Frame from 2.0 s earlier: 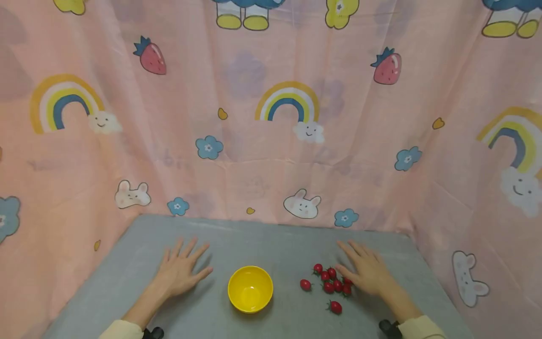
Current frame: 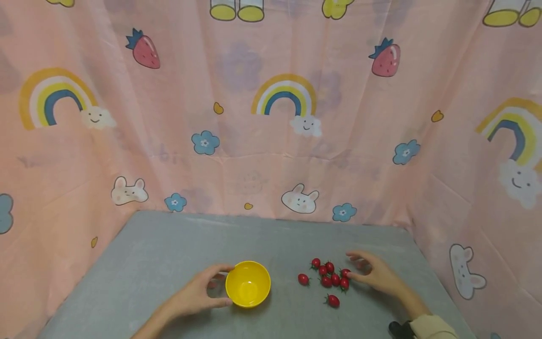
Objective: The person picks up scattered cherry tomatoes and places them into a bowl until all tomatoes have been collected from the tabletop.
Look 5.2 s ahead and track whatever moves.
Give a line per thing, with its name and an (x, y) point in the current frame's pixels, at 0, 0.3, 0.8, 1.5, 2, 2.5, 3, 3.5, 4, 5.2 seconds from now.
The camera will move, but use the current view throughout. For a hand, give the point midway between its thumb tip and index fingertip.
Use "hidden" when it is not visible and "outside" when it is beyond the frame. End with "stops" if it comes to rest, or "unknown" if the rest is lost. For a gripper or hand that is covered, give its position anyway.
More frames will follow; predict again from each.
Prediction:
red cherry tomato: (346, 273) (346, 273) (345, 269) (348, 264) (340, 258) (325, 257) (308, 256) (291, 255) (276, 258) (248, 289)
right hand: (353, 262) (349, 263) (347, 268) (350, 264) (342, 259) (327, 257) (311, 256) (295, 255) (280, 257) (291, 259)

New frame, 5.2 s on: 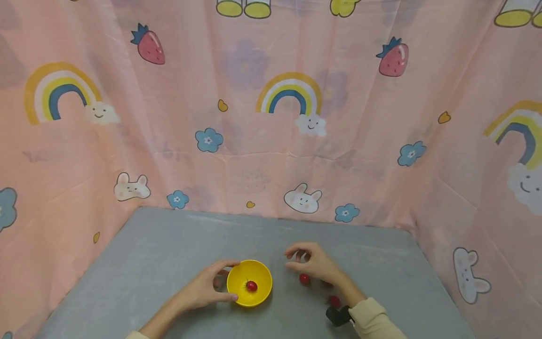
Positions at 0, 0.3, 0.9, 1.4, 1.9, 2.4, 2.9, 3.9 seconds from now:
red cherry tomato: (346, 285) (346, 285) (346, 285) (346, 285) (346, 285) (346, 283) (348, 277) (327, 258)
right hand: (293, 259) (311, 257) (341, 263) (351, 272) (352, 281) (350, 282) (352, 277) (332, 258)

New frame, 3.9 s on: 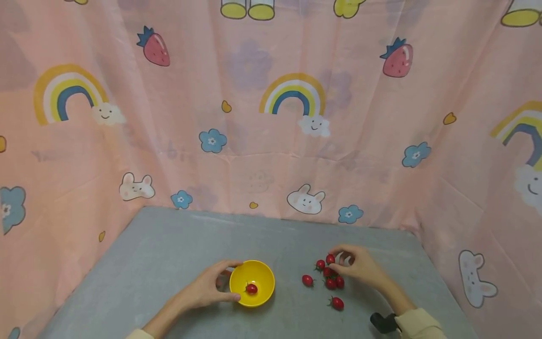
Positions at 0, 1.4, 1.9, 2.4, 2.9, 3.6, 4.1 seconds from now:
red cherry tomato: (330, 259) (282, 256) (270, 265) (253, 282) stops
right hand: (335, 259) (288, 257) (276, 265) (282, 266) (305, 264) (338, 267) (347, 276)

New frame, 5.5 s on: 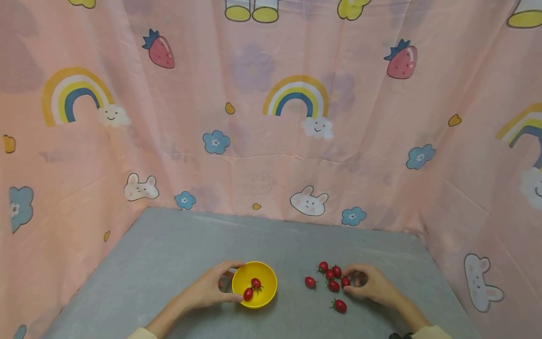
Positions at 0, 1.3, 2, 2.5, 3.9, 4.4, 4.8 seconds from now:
red cherry tomato: (346, 282) (319, 263) (299, 260) (282, 261) (259, 294) stops
right hand: (349, 280) (323, 263) (304, 259) (288, 261) (312, 267) (332, 271) (344, 280)

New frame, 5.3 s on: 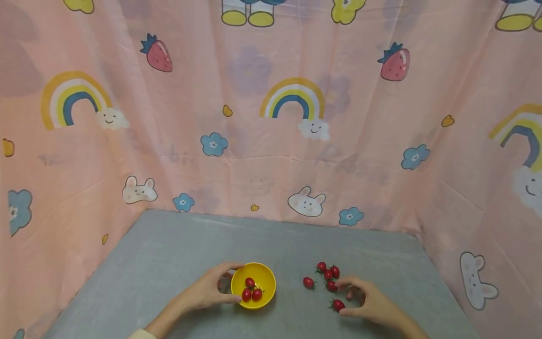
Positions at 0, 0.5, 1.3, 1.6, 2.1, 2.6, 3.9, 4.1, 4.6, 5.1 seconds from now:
red cherry tomato: (338, 305) (338, 305) (340, 306) (340, 303) (335, 289) (319, 276) (274, 264) (268, 268) (262, 285) (262, 285)
right hand: (344, 294) (342, 299) (342, 304) (343, 303) (339, 288) (322, 275) (279, 264) (273, 268) (285, 269) (318, 262)

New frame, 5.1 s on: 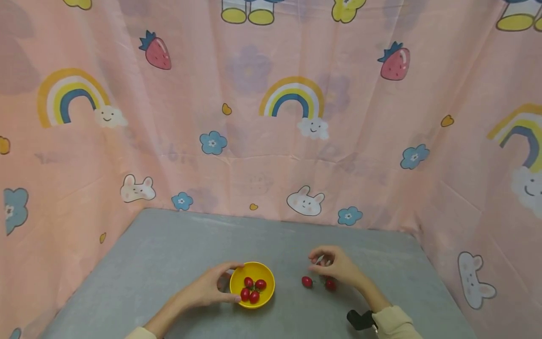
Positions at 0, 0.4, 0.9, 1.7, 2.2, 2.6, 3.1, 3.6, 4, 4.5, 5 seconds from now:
red cherry tomato: (333, 271) (333, 271) (333, 271) (333, 269) (334, 267) (335, 262) (326, 256) (309, 253) (295, 254) (283, 257) (273, 268)
right hand: (316, 261) (332, 263) (343, 265) (337, 268) (338, 266) (339, 261) (331, 257) (314, 253) (301, 254) (289, 257) (277, 268)

